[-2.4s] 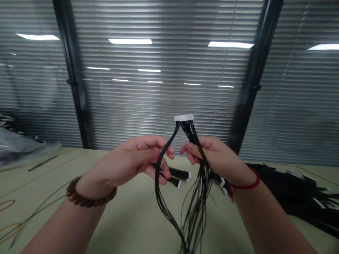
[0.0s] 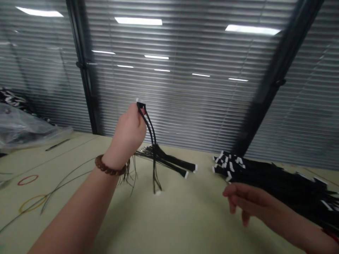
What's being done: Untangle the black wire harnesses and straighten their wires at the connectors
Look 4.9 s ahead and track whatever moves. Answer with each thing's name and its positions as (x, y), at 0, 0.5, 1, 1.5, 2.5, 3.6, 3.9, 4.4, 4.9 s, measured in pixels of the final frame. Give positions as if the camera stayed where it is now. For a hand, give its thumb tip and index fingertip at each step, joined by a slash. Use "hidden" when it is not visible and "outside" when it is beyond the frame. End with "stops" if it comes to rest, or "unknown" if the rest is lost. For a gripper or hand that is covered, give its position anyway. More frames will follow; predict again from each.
black wire harness with white connectors: (148, 123) (147, 122) (157, 146) (194, 158) (201, 168) (202, 233) (191, 239) (184, 228) (184, 223)
left hand: (143, 114)/(147, 117) (138, 108)/(142, 114) (163, 119)/(157, 131) (208, 152)/(205, 163) (213, 163)/(216, 169) (197, 225)/(204, 229) (192, 223)/(196, 240) (188, 228)/(188, 231) (187, 220)/(186, 222)
right hand: (230, 202)/(223, 202) (169, 207)/(171, 208) (234, 163)/(229, 147) (209, 156)/(205, 144) (209, 161)/(203, 154) unknown

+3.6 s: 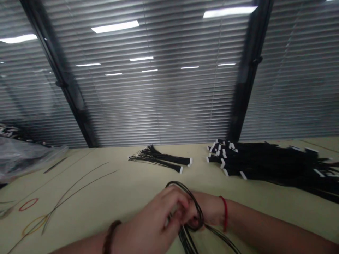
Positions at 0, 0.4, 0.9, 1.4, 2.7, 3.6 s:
black wire harness with white connectors: (188, 222) (181, 229) (176, 220) (175, 215) (169, 213) (177, 219)
left hand: (183, 215)/(191, 218) (179, 214)/(187, 229) (180, 219)/(181, 223) (178, 212)/(179, 214) (171, 202)/(171, 201) (174, 216)/(178, 228)

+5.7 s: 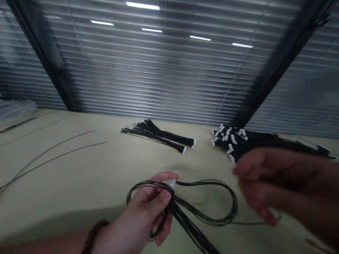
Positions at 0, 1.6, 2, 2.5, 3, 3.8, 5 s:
black wire harness with white connectors: (174, 198) (173, 198) (178, 210) (174, 198) (176, 198) (182, 222) (178, 210)
left hand: (175, 186)/(175, 180) (173, 186)/(172, 182) (180, 200)/(179, 194) (176, 187)/(173, 181) (179, 190)/(175, 183) (184, 212)/(182, 208) (183, 203)/(177, 198)
right hand: (221, 193)/(223, 197) (213, 224)/(215, 252) (191, 222)/(196, 244) (264, 154)/(247, 149) (238, 173)/(231, 185) (197, 212)/(200, 226) (187, 221)/(185, 250)

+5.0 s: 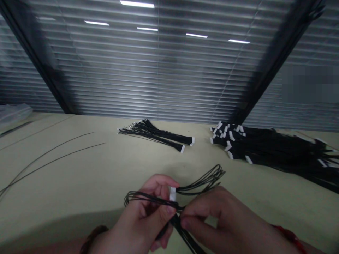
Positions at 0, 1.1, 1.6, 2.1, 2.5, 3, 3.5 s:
black wire harness with white connectors: (176, 209) (170, 192) (173, 198) (178, 217) (179, 216) (176, 199) (169, 191)
left hand: (179, 201)/(175, 196) (171, 180)/(165, 175) (173, 191)/(171, 186) (180, 218)/(179, 205) (178, 213)/(178, 202) (180, 189)/(174, 185) (172, 182)/(167, 177)

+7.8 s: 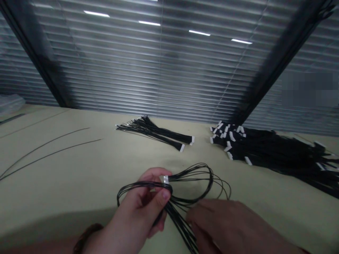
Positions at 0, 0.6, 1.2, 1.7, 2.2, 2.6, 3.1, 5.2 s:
black wire harness with white connectors: (171, 195) (175, 205) (171, 195) (174, 207) (176, 216) (178, 220) (180, 224) (177, 224)
left hand: (174, 185)/(170, 180) (181, 197)/(175, 192) (173, 183)/(168, 178) (177, 199)/(175, 193) (180, 211)/(178, 198) (180, 213)/(180, 205) (180, 216)/(182, 206) (178, 217)/(176, 211)
right hand: (197, 221)/(192, 235) (186, 218)/(191, 238) unknown

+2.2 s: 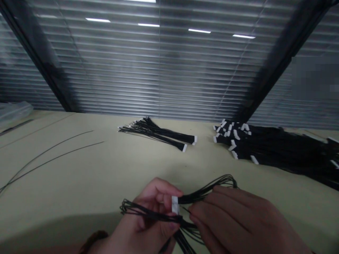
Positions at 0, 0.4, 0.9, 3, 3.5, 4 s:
black wire harness with white connectors: (179, 219) (181, 223) (183, 228) (180, 228) (184, 237) (185, 237)
left hand: (183, 214)/(180, 200) (182, 216)/(182, 208) (183, 219)/(184, 208) (181, 220)/(179, 213) (183, 232)/(186, 218) (190, 235)/(190, 234)
right hand: (205, 209)/(198, 223) (205, 214)/(203, 235) (200, 214)/(198, 237) (219, 220)/(217, 238) unknown

